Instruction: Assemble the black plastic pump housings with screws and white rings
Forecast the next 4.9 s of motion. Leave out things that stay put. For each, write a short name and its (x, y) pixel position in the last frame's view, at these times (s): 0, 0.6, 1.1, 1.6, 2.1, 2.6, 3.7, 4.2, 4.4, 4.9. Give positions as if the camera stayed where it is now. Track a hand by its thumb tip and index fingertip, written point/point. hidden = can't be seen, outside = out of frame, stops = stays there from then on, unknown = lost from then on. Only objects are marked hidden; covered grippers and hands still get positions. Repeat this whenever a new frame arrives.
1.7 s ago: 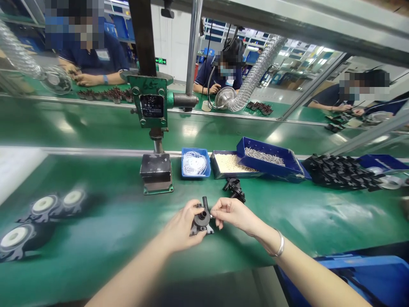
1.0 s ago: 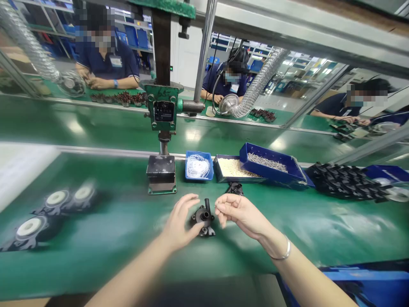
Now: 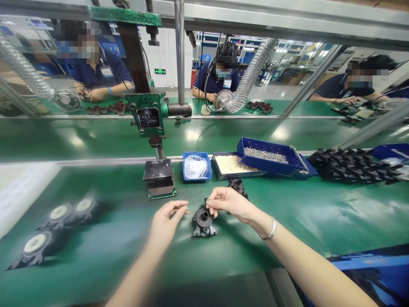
first pinch of silver screws: (207, 206) (204, 205) (206, 208) (207, 211) (208, 214) hidden (216, 214) (208, 224) hidden hidden
left hand: (186, 207)/(187, 205) (193, 217)/(194, 219) (193, 223)/(199, 216) (193, 226)/(202, 219) (203, 237)/(199, 207) (207, 235)/(205, 208) (206, 231)/(204, 209) (207, 235)/(204, 211) stops
right hand: (207, 203)/(211, 205) (205, 203)/(205, 206) (203, 205)/(205, 210) (204, 199)/(199, 199) (216, 211)/(208, 213) (212, 231)/(201, 230) (219, 217)/(219, 218) (210, 225)/(211, 227) (209, 228)/(207, 230) (211, 238)/(203, 231)

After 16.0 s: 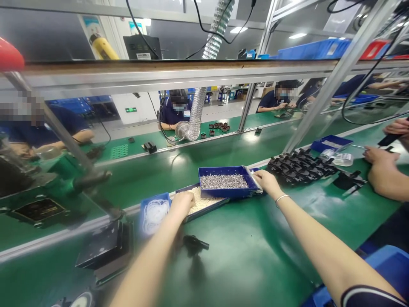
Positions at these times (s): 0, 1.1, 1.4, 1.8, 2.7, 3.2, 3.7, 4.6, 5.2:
black pump cover with spout: hidden (176, 238) (176, 238) (176, 238) (176, 238) (176, 238) (167, 254) (138, 271) (140, 271)
small white swab: (254, 176) (155, 270) (154, 260) (151, 261) (150, 267) (144, 298) (151, 280) (152, 257) (148, 269)
left hand: (198, 201)/(194, 202) (150, 252)/(152, 257) (141, 253)/(143, 253) (142, 263)/(142, 268) (147, 261)/(146, 270) (152, 256)/(157, 246) (163, 273)/(168, 255) (128, 259)/(143, 250) (130, 260)/(141, 249)
right hand: (250, 174)/(252, 175) (163, 268)/(152, 265) (154, 264)/(153, 266) (149, 265)/(152, 264) (153, 270)/(152, 275) (148, 298)/(147, 298) (158, 282)/(153, 283) (154, 259)/(153, 267) (153, 271)/(151, 277)

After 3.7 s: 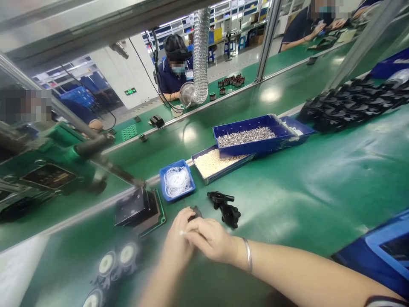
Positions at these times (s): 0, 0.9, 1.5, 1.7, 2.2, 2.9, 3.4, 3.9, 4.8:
black pump cover with spout: (195, 213) (171, 227) (173, 227) (173, 227) (175, 221) (179, 224) (178, 236) (176, 223) (169, 246)
black pump base with white rotor: (127, 256) (127, 256) (127, 256) (127, 256) (127, 256) (127, 256) (128, 253) (170, 254) (166, 261)
small white swab: (183, 233) (180, 215) (179, 225) (179, 225) (181, 224) (181, 240) (178, 252) (171, 240) hidden
left hand: (194, 227)/(195, 213) (159, 218)/(171, 211) (161, 220)/(170, 210) (164, 220)/(169, 209) (173, 225)/(171, 209) (173, 234)/(181, 222) (131, 274)/(136, 238) (180, 271)/(166, 232) (179, 269)/(163, 242)
right hand: (189, 234)/(186, 236) (182, 217)/(183, 223) (184, 226)/(183, 231) (185, 228)/(184, 232) (191, 228)/(183, 228) (182, 218)/(176, 215) (177, 231)/(174, 231) (170, 219)/(173, 220) (157, 253)/(167, 248)

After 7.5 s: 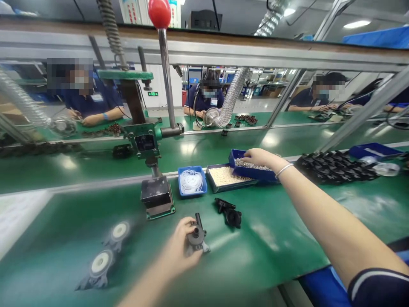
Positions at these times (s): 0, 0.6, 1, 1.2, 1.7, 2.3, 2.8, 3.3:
black pump cover with spout: (196, 233) (196, 235) (196, 235) (195, 234) (195, 235) (193, 235) (187, 235) (193, 234)
black pump base with white rotor: (197, 244) (198, 245) (198, 245) (198, 246) (197, 246) (192, 247) (187, 248) (192, 245)
second pinch of silver screws: hidden (241, 162) (237, 163) (208, 220) (204, 231) (183, 224) hidden hidden
left hand: (195, 250)/(196, 231) (195, 248)/(197, 230) (195, 249)/(197, 229) (196, 250)/(196, 230) (196, 250)/(195, 228) (198, 254)/(188, 219) (197, 255)/(180, 213) (198, 254)/(180, 213)
right hand: (241, 160)/(243, 162) (243, 162)/(244, 163) (236, 161)/(237, 163) (210, 216)/(210, 221) (210, 238)/(201, 231) (192, 226)/(183, 227) (184, 233)/(179, 236) (205, 210)/(197, 199)

